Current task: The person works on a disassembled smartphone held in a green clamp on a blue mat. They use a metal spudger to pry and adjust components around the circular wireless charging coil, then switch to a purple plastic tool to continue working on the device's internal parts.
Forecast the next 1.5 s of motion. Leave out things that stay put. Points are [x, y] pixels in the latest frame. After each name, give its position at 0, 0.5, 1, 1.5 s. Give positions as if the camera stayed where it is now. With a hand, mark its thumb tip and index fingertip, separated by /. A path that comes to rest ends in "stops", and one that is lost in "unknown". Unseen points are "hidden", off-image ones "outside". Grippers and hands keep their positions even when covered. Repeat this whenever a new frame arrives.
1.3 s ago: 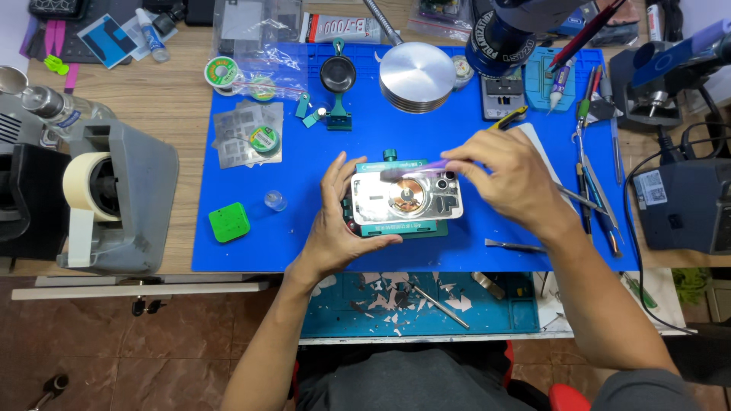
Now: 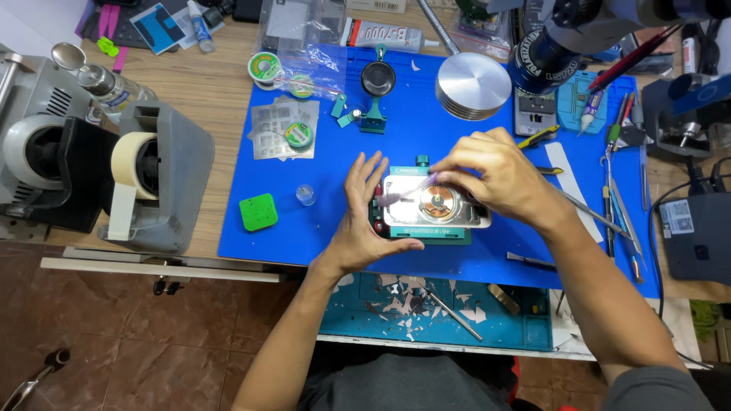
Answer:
purple toothbrush: [420, 187] [438, 128] [436, 134] [420, 243]
right hand: [441, 160]/[445, 156] [453, 138]/[462, 135] [447, 148]/[449, 141] [442, 245]/[441, 239]

